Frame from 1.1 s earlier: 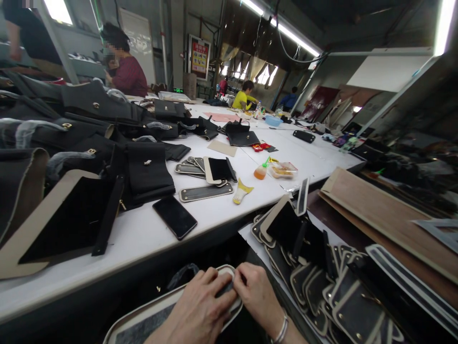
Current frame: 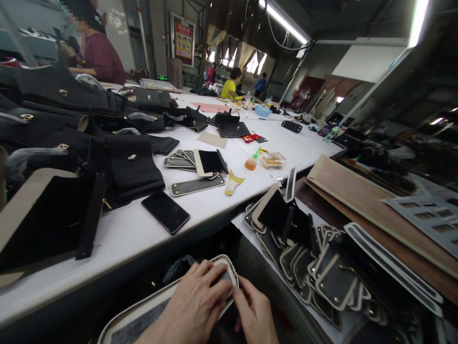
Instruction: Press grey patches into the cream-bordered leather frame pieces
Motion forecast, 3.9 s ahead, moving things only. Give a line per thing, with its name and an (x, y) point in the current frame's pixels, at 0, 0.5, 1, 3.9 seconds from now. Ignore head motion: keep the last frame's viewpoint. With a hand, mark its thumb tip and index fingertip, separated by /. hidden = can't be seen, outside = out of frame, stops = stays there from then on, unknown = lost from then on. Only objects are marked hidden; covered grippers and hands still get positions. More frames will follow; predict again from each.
left hand: (224, 300)/(235, 289) (224, 308)/(239, 291) (219, 297)/(238, 292) (224, 313)/(236, 292)
right hand: (232, 282)/(226, 276) (234, 283)/(229, 265) (247, 273)/(234, 271) (234, 266)/(215, 268)

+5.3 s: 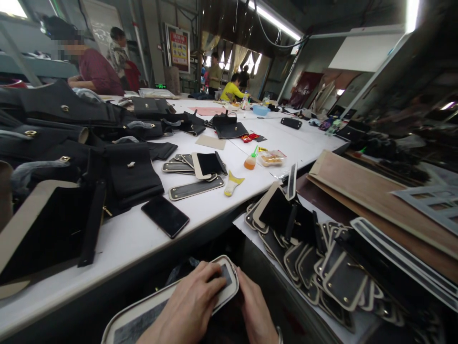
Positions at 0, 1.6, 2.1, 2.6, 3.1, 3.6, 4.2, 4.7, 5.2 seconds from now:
black leather bag with cream-bordered grey base panel: (170, 307) (167, 305) (208, 278) (198, 289) (186, 298) (184, 298) (179, 298) (183, 296) (186, 294)
left hand: (215, 294)/(232, 293) (219, 308)/(222, 294) unknown
right hand: (238, 269)/(226, 261) (232, 268)/(227, 274) (231, 262)/(232, 272) (237, 263)/(216, 266) (232, 261)/(222, 252) (237, 266)/(226, 259) (230, 257)/(223, 272) (239, 270)/(220, 263) (238, 263)/(222, 261)

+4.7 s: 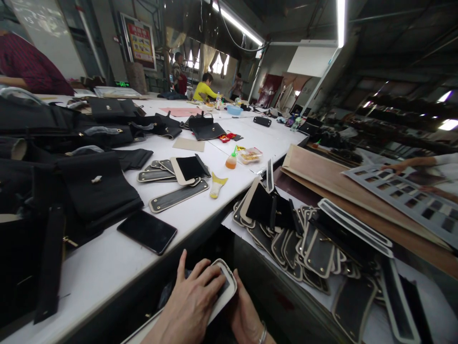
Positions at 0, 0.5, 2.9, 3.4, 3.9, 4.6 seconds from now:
black leather bag with cream-bordered grey base panel: (182, 315) (185, 311) hidden hidden outside (184, 328)

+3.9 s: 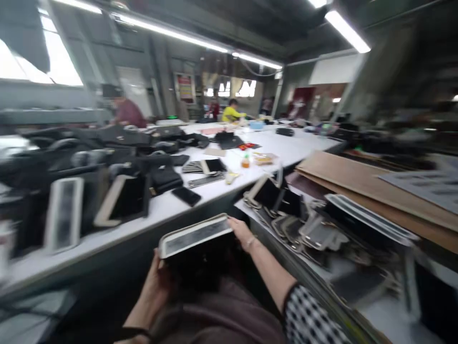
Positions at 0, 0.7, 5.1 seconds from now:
left hand: (170, 247)/(185, 247) (156, 243)/(174, 241) (202, 214)/(209, 216)
right hand: (221, 217)/(220, 220) (168, 239)/(161, 244) (196, 216)/(200, 220)

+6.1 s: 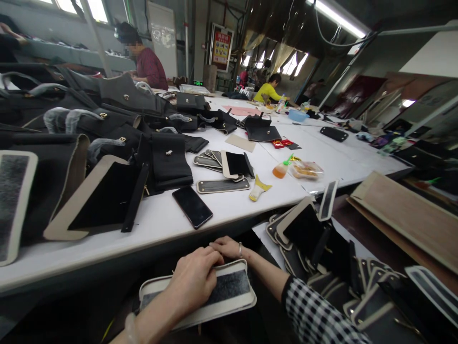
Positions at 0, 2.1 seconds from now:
left hand: (210, 270)/(222, 270) (224, 288)/(229, 269)

